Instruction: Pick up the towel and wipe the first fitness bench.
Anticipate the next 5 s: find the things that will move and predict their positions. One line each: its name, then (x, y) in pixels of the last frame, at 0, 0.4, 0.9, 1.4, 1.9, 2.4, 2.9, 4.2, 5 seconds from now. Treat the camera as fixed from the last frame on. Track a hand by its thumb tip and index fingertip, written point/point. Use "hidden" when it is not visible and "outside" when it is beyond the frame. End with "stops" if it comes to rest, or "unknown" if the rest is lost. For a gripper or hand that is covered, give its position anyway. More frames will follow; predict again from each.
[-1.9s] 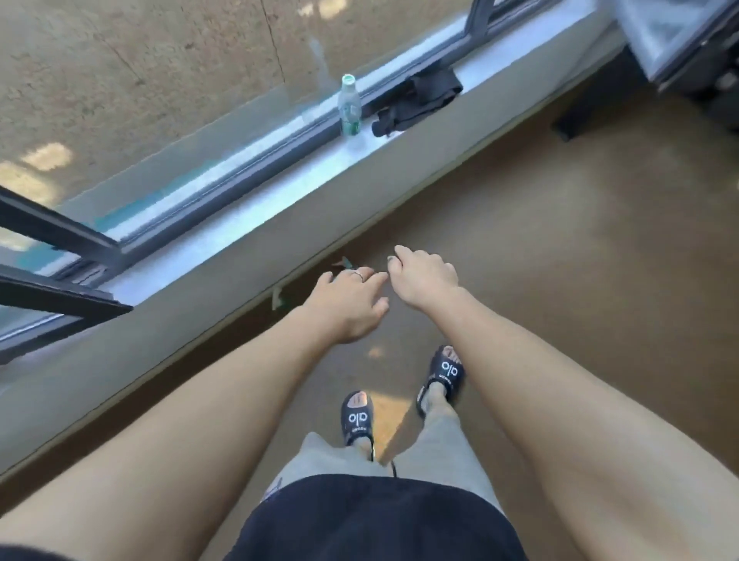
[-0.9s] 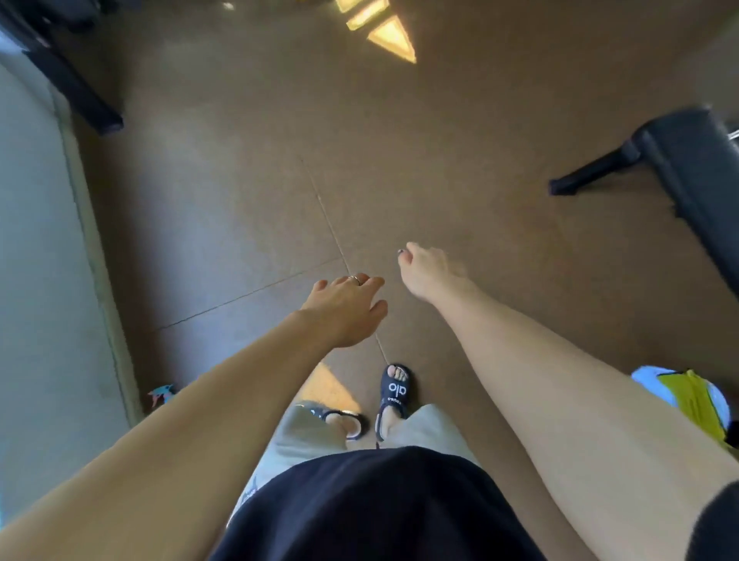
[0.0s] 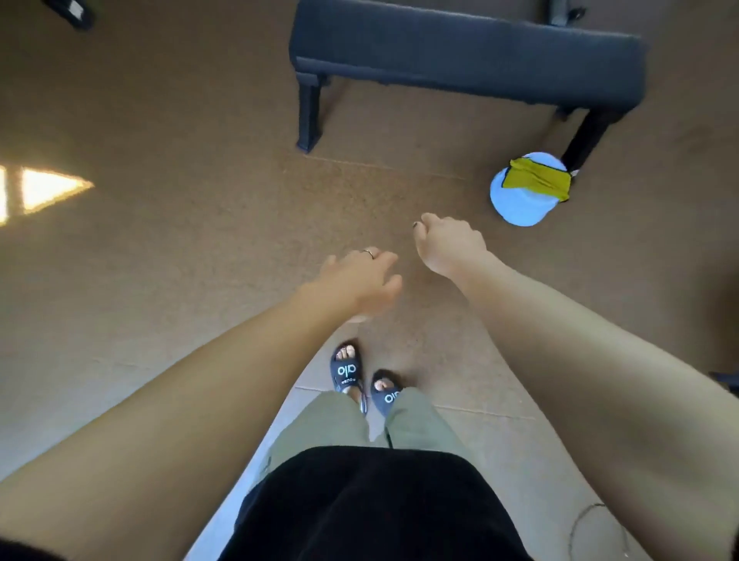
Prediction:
yellow towel with black trim: (537, 179) (537, 179) (537, 179) (537, 179) (537, 175) (526, 184) (557, 152) (592, 73) (576, 85)
left hand: (396, 274)/(390, 255) (488, 224)/(478, 216) (597, 162)/(579, 161) (587, 115)/(579, 117) (540, 167)/(518, 160) (517, 175)/(501, 175) (575, 137)/(573, 136) (550, 77)/(552, 68) (547, 79)/(545, 74)
right hand: (422, 222)/(428, 228) (522, 203)/(520, 211) (622, 168)/(618, 173) (603, 136)/(598, 147) (567, 175)/(571, 184) (560, 190)/(565, 192) (586, 125)/(583, 128) (582, 83)/(586, 67) (568, 75)/(573, 66)

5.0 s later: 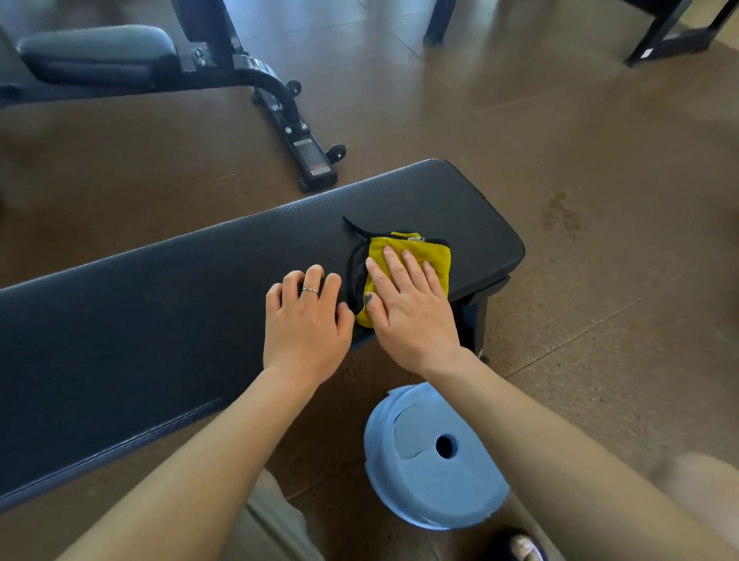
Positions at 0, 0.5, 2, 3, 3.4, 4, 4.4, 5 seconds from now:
yellow towel with black trim: (401, 274) (392, 222) (420, 269) (475, 247) (482, 222) (483, 236) (452, 225) (355, 211)
right hand: (372, 288)/(372, 256) (369, 235)/(361, 206) (386, 295)/(377, 264) (445, 263)/(446, 232) (459, 230)/(466, 204) (458, 237)/(461, 214) (437, 233)/(429, 209) (338, 219)/(323, 202)

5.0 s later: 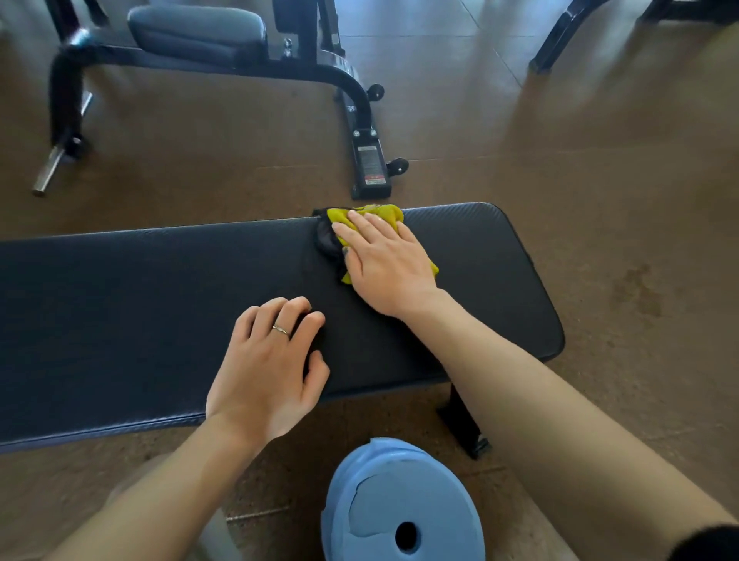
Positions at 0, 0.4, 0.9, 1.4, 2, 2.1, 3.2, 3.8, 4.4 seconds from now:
yellow towel with black trim: (372, 243) (482, 226) (463, 214) (395, 321) (286, 342) (240, 353) (329, 298) (362, 285) (317, 312)
left hand: (312, 350)/(307, 325) (313, 349)/(306, 324) (312, 349)/(306, 323) (312, 348)/(309, 323) (168, 344)/(175, 311) (166, 348)/(176, 312) (163, 349)/(171, 310) (157, 349)/(171, 306) (160, 347)/(172, 301)
right hand: (349, 249)/(341, 225) (460, 217)/(468, 201) (448, 207)/(447, 197) (364, 345)/(370, 306) (249, 367)/(272, 324) (203, 387)/(218, 340) (299, 314)/(321, 286) (340, 305)/(350, 275) (292, 333)/(309, 300)

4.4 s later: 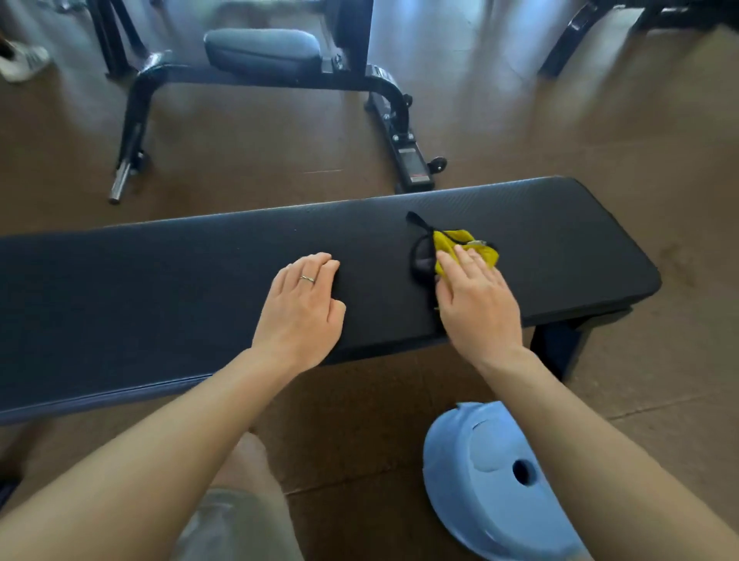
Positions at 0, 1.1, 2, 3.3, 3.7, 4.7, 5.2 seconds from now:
yellow towel with black trim: (456, 261) (323, 282) (425, 195) (349, 223) (401, 254) (228, 311) (259, 286)
left hand: (335, 294)/(334, 258) (276, 305)/(277, 278) (276, 306)/(275, 276) (273, 306)/(273, 276) (197, 303)/(196, 277) (157, 310)/(169, 286) (112, 329)/(117, 306)
right hand: (439, 279)/(441, 256) (309, 316)/(308, 286) (410, 200)/(409, 193) (331, 245)/(333, 224) (383, 275)/(387, 249) (200, 340)/(207, 308) (238, 317)/(246, 285)

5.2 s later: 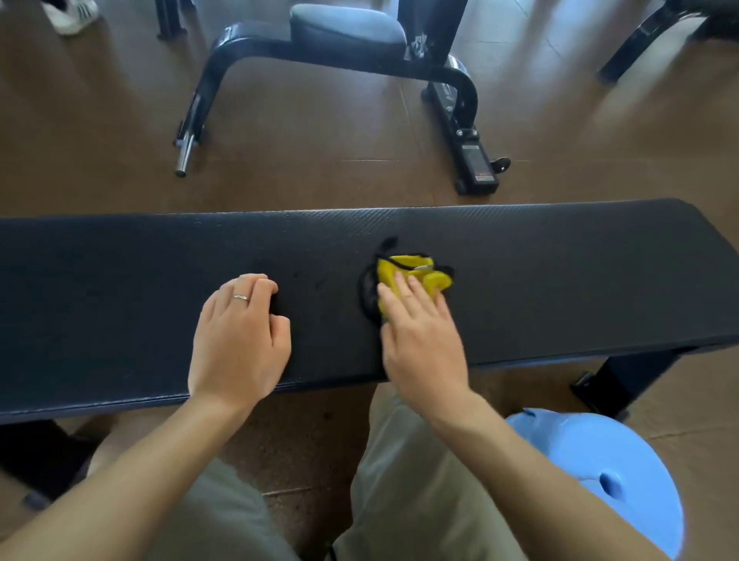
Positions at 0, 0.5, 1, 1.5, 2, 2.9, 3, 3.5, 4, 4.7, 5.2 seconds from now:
yellow towel with black trim: (406, 289) (324, 219) (468, 205) (330, 245) (306, 236) (342, 286) (348, 314) (235, 274) (264, 318) (246, 321) (157, 286)
left hand: (263, 319)/(265, 296) (263, 315)/(266, 292) (263, 317)/(267, 295) (265, 319)/(266, 296) (266, 318)/(266, 295) (260, 317)/(268, 293) (244, 317)/(253, 293) (175, 323)/(181, 301) (164, 321)/(179, 305) (125, 318)/(141, 301) (90, 331)/(98, 308)
right hand: (389, 319)/(388, 286) (310, 236)/(304, 208) (460, 214)/(459, 201) (325, 276)/(316, 249) (288, 258)/(284, 233) (330, 319)/(322, 289) (339, 350)/(330, 318) (224, 305)/(208, 272) (268, 360)/(249, 327) (242, 366)/(231, 327) (140, 321)/(124, 289)

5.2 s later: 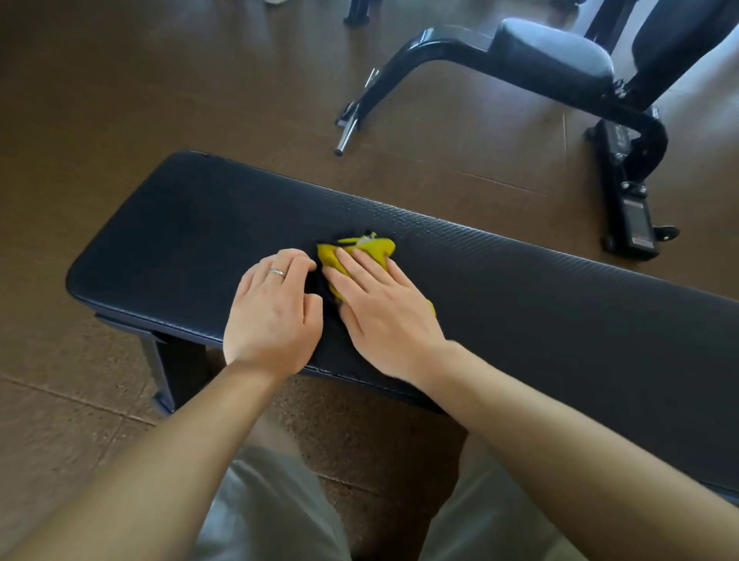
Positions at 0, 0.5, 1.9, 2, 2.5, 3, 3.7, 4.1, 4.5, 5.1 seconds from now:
yellow towel with black trim: (361, 271) (489, 237) (381, 264) (385, 302) (389, 249) (287, 277) (309, 223) (273, 204) (424, 221) (281, 214)
left hand: (299, 294)/(306, 273) (299, 294)/(305, 277) (299, 298)/(305, 274) (299, 298)/(305, 275) (244, 264)/(252, 265) (230, 272)/(238, 263) (231, 274)/(238, 262) (194, 258)/(201, 246) stops
right hand: (342, 299)/(331, 263) (477, 251)/(473, 229) (361, 294)/(348, 252) (365, 346)/(352, 295) (360, 258)/(366, 226) (241, 293)/(260, 259) (277, 226)/(291, 195) (240, 214)/(245, 184) (406, 224)/(414, 216) (254, 236)/(257, 204)

